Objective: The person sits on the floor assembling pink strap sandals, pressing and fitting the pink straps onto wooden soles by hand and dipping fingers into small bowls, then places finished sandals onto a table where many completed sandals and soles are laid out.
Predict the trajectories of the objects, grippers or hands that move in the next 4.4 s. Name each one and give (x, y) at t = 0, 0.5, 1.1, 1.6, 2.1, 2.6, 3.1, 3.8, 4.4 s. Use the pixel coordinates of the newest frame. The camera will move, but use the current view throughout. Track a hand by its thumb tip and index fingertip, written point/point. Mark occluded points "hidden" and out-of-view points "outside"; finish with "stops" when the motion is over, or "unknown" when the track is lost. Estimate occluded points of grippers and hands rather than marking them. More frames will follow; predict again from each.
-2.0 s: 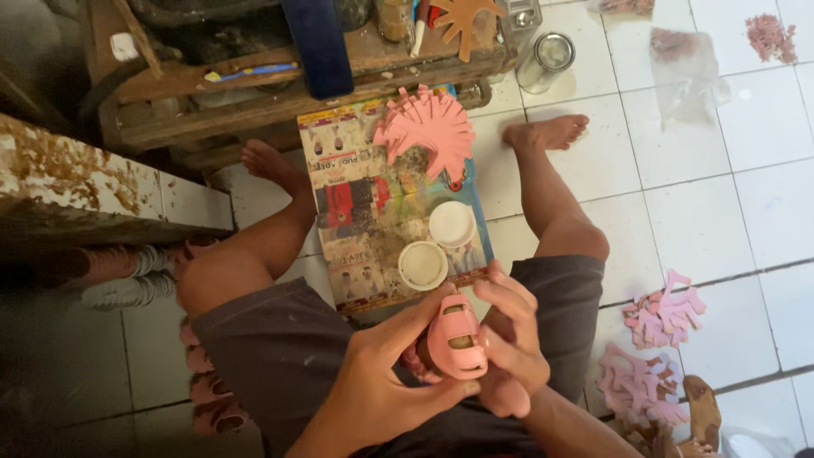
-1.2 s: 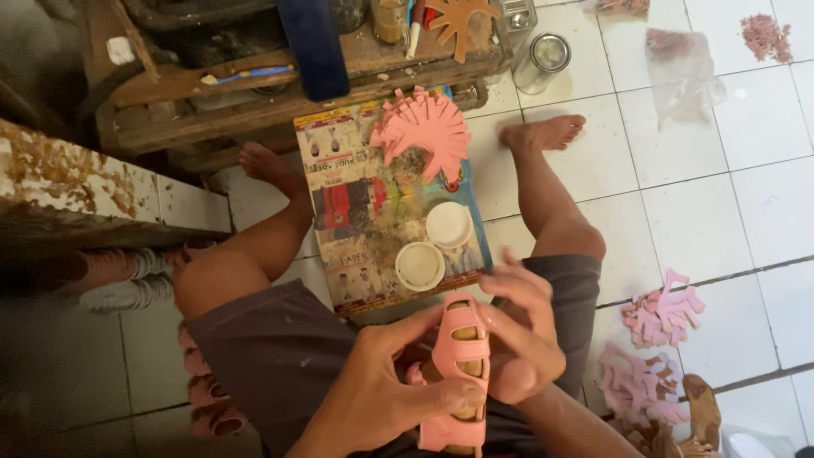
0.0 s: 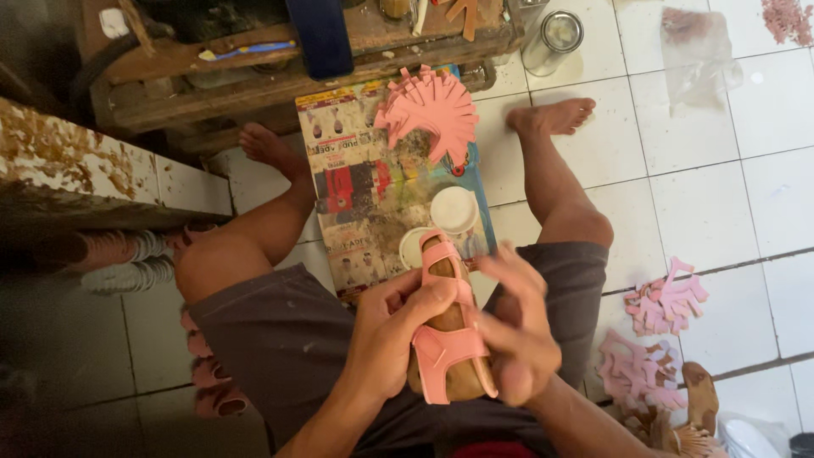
pink strap sandal on wooden last: (449, 324) (560, 230) (692, 172) (773, 94) outside outside outside outside outside
small cream glue bowl: (415, 248) (415, 248) (415, 248) (415, 248) (415, 248) (415, 248) (450, 6) (402, 79) (402, 79)
left hand: (439, 287)/(457, 292) (551, 185)/(563, 205) (680, 113)/(697, 142) (754, 21)/(770, 48) outside outside outside outside unknown
right hand: (516, 362)/(466, 314) (674, 339)/(596, 258) outside/(756, 181) outside outside (598, 55)/outside outside unknown

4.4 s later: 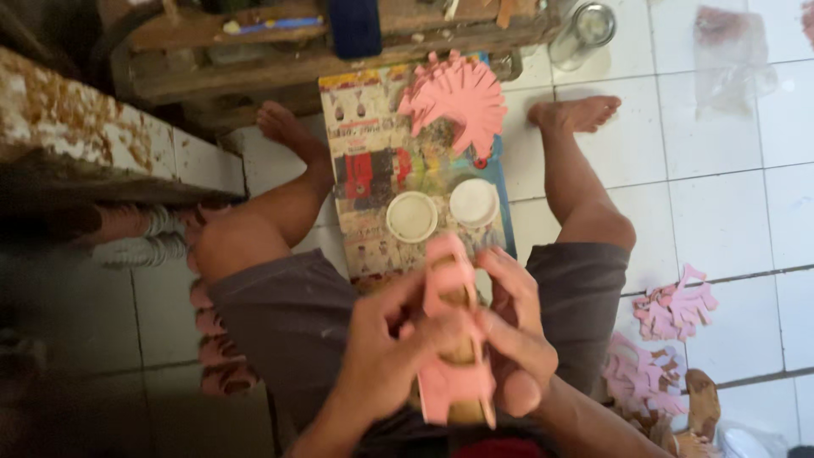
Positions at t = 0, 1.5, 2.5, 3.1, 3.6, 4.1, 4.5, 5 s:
pink strap sandal on wooden last: (453, 333) (484, 304) (414, 299) (227, 250) (180, 240) (361, 269) (382, 310) (323, 324)
left hand: (454, 319)/(458, 276) (503, 370)/(479, 237) (408, 327)/(396, 245) (121, 221)/(234, 189) (86, 190)/(195, 168) (304, 216)/(356, 228) (342, 260)/(379, 284) (267, 274)/(314, 299)
right hand: (533, 389)/(479, 315) (605, 375)/(535, 289) (589, 374)/(472, 272) (339, 234)/(345, 203) (322, 212)/(336, 199) (368, 404)/(347, 274) (389, 418)/(374, 301) (347, 447)/(355, 294)

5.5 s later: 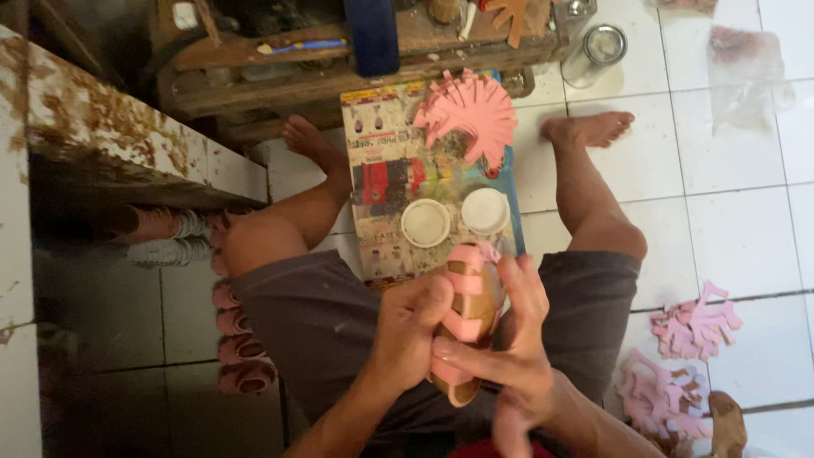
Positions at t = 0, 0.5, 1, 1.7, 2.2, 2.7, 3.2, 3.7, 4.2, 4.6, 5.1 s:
pink strap sandal on wooden last: (467, 318) (472, 340) (471, 324) (451, 335) (254, 342) outside outside outside outside hidden hidden
left hand: (441, 280)/(470, 281) (475, 346)/(495, 284) (478, 374)/(460, 270) (440, 335)/(437, 313) (140, 307)/(206, 264) outside outside outside outside (139, 349)/(150, 347) (113, 118)/(106, 116)
right hand: (536, 447)/(458, 339) (555, 376)/(500, 277) (591, 376)/(502, 310) (564, 355)/(470, 304) (214, 382)/(232, 288) outside unknown

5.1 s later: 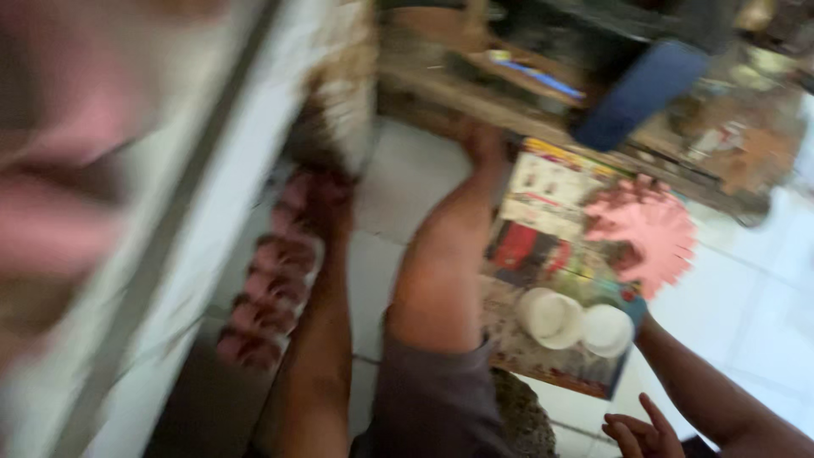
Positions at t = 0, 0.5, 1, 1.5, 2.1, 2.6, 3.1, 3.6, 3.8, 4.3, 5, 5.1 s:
pink strap sandal on wooden last: (318, 193) (300, 329) (324, 429) outside outside outside outside outside outside outside outside outside
left hand: (463, 120)/(441, 103) (320, 264)/(347, 238) outside/(307, 383) outside outside outside outside outside outside outside outside outside
right hand: (610, 400)/(642, 368) (527, 448)/(544, 404) (521, 421)/(536, 392) outside outside outside outside outside outside outside outside outside

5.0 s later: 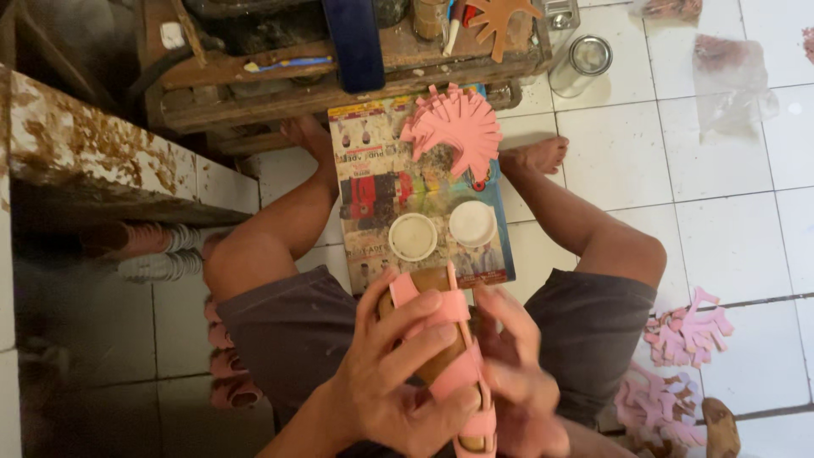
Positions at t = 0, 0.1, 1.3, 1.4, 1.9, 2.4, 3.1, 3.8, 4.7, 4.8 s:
pink strap sandal on wooden last: (441, 354) (439, 351) (427, 304) (422, 297) (332, 301) (395, 310) (455, 356) (457, 351) (463, 383) (468, 378)
left hand: (464, 392)/(465, 404) (462, 379)/(465, 389) (442, 315)/(445, 304) (437, 310)/(436, 302) (373, 328)/(308, 289) (415, 327)/(388, 291) (460, 381)/(444, 303) (472, 405)/(454, 302) (477, 384)/(483, 326) (477, 368)/(484, 323)
right hand: (553, 432)/(485, 373) (550, 417)/(486, 359) (519, 390)/(458, 320) (533, 387)/(462, 327) (407, 260)/(406, 226) (496, 351)/(452, 308) (542, 406)/(480, 337) (523, 390)/(483, 330) (495, 374)/(480, 328) (512, 385)/(488, 334)

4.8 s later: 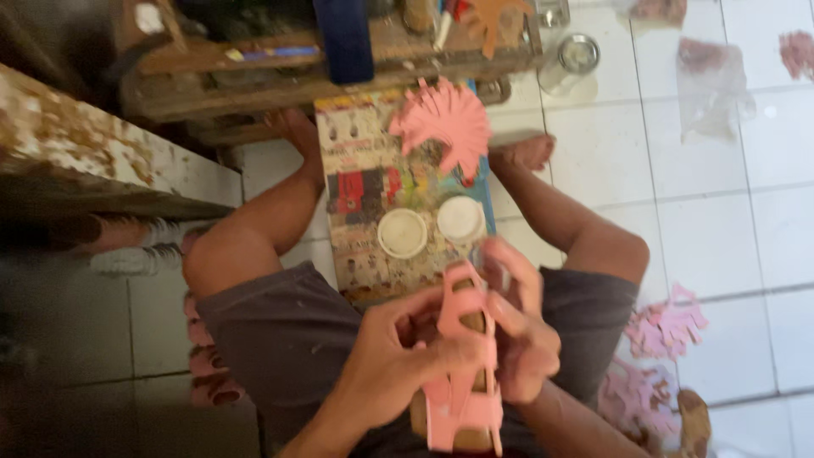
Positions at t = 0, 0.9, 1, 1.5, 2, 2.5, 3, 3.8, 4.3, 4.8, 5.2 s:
pink strap sandal on wooden last: (463, 356) (447, 330) (444, 325) (447, 330) (464, 338) (467, 344) (408, 307) (436, 319) (456, 335) (479, 363) (487, 366)
left hand: (472, 346)/(477, 304) (439, 289)/(459, 291) (435, 287)/(456, 292) (437, 284)/(461, 299) (449, 287)/(478, 297) (455, 299)/(487, 305) (393, 292)/(400, 259) (426, 299)/(435, 272) (464, 324)/(461, 283) (494, 372)/(484, 301) (506, 389)/(499, 307)
right hand: (505, 361)/(482, 314) (537, 439)/(481, 351) outside/(484, 365) (539, 446)/(476, 357) (541, 434)/(472, 352) outside/(502, 389) (465, 300)/(448, 281) (499, 358)/(461, 317) (550, 438)/(482, 353) (565, 415)/(516, 346) (587, 415)/(524, 346)

